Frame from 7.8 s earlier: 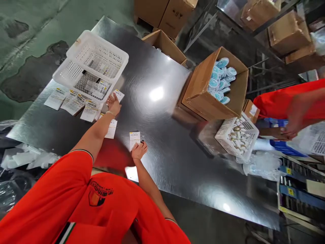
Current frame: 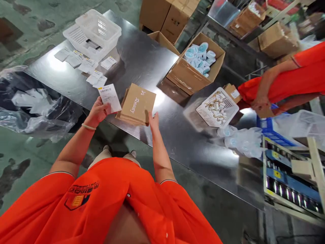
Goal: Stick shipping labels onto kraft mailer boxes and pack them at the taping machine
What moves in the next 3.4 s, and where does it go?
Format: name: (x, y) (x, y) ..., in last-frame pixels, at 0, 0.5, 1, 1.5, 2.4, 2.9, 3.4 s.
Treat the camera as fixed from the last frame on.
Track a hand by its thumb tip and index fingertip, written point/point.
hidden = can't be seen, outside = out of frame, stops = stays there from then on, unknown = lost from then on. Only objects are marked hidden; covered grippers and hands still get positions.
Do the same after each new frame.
folded strip of shipping labels: (110, 98) (110, 108) (95, 116) (101, 124) (103, 120) (93, 105) (88, 102)
single white label sheet: hidden hidden hidden hidden (111, 101) (96, 72) hidden
left hand: (112, 103)/(106, 97) (108, 112)/(108, 101) (95, 115)/(94, 112) (102, 125)/(103, 123) (105, 112)/(106, 110) (90, 96)/(91, 94) (88, 99)/(91, 103)
right hand: (148, 109)/(150, 107) (114, 95)/(120, 99) (114, 96)/(117, 103) (109, 103)/(113, 109) (114, 89)/(118, 93) (98, 76)/(101, 78) unknown

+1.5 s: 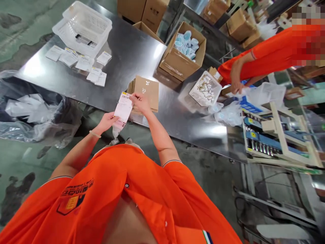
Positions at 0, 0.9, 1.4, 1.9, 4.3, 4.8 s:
folded strip of shipping labels: (121, 117) (120, 113) (105, 101) (98, 99) (130, 126) (133, 119)
single white label sheet: hidden (126, 94) (103, 67) hidden hidden hidden
left hand: (122, 117)/(121, 116) (122, 105)/(120, 103) (101, 92)/(99, 91) (98, 96)/(100, 100) (133, 126)/(131, 127) (132, 116)/(133, 105)
right hand: (126, 95)/(130, 100) (128, 82)/(131, 85) (105, 72)/(109, 73) unknown

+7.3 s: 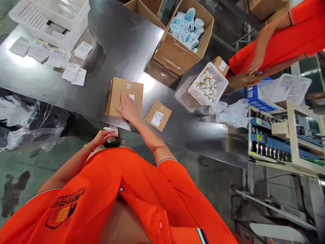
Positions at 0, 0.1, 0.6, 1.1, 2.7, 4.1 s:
folded strip of shipping labels: (111, 133) (112, 132) (114, 123) (119, 126) (121, 137) (118, 133)
flat kraft mailer box: (126, 98) (126, 98) (127, 98) (163, 113) (161, 116) hidden
left hand: (114, 137)/(114, 134) (115, 133)/(116, 129) (114, 120)/(110, 106) (123, 129)/(122, 123) (120, 137)/(118, 137) (117, 126)/(114, 119)
right hand: (116, 103)/(122, 92) (118, 103)/(124, 93) (142, 104)/(141, 104) (160, 119)/(164, 118) (125, 97)/(130, 89) (119, 129)/(120, 125)

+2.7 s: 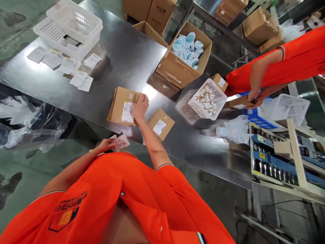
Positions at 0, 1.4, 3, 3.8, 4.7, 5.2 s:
folded strip of shipping labels: (120, 142) (116, 138) hidden (116, 136) (125, 128) (114, 133)
flat kraft mailer box: hidden (128, 106) (132, 106) (162, 125) stops
left hand: (118, 142)/(116, 142) (117, 131)/(114, 124) unknown
right hand: (127, 104)/(132, 96) (118, 135)/(119, 131) (145, 110)/(145, 109) (118, 133)/(121, 130) (133, 103)/(133, 103) (130, 106)/(134, 101)

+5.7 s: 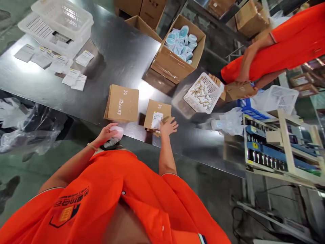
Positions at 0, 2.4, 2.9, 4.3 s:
folded strip of shipping labels: (116, 133) hidden (113, 135) (109, 135)
flat kraft mailer box: (124, 103) (151, 108) (157, 119) (157, 119)
right hand: (158, 120)/(162, 118) (162, 115)/(161, 113) (115, 138)/(117, 135) (118, 109)/(121, 100)

